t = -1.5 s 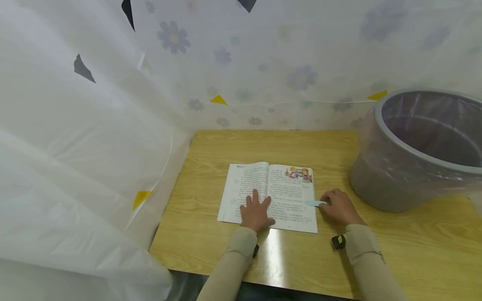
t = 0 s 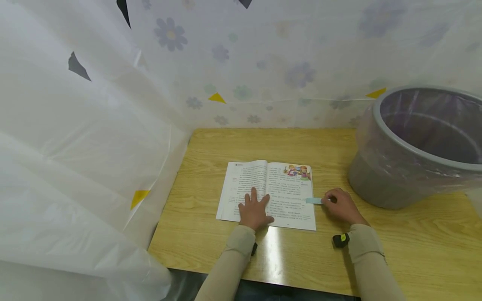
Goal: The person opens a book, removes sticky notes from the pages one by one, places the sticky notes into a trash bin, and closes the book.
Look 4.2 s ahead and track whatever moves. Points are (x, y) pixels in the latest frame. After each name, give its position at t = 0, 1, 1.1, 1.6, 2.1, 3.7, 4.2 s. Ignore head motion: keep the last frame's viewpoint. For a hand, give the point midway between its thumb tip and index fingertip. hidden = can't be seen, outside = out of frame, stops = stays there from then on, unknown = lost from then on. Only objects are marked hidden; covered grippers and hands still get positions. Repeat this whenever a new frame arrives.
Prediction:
light blue sticky note: (316, 201) (316, 188) (317, 185) (365, 159) (411, 140) hidden hidden
right hand: (327, 200) (326, 190) (327, 186) (381, 161) (429, 147) (426, 140) (427, 141)

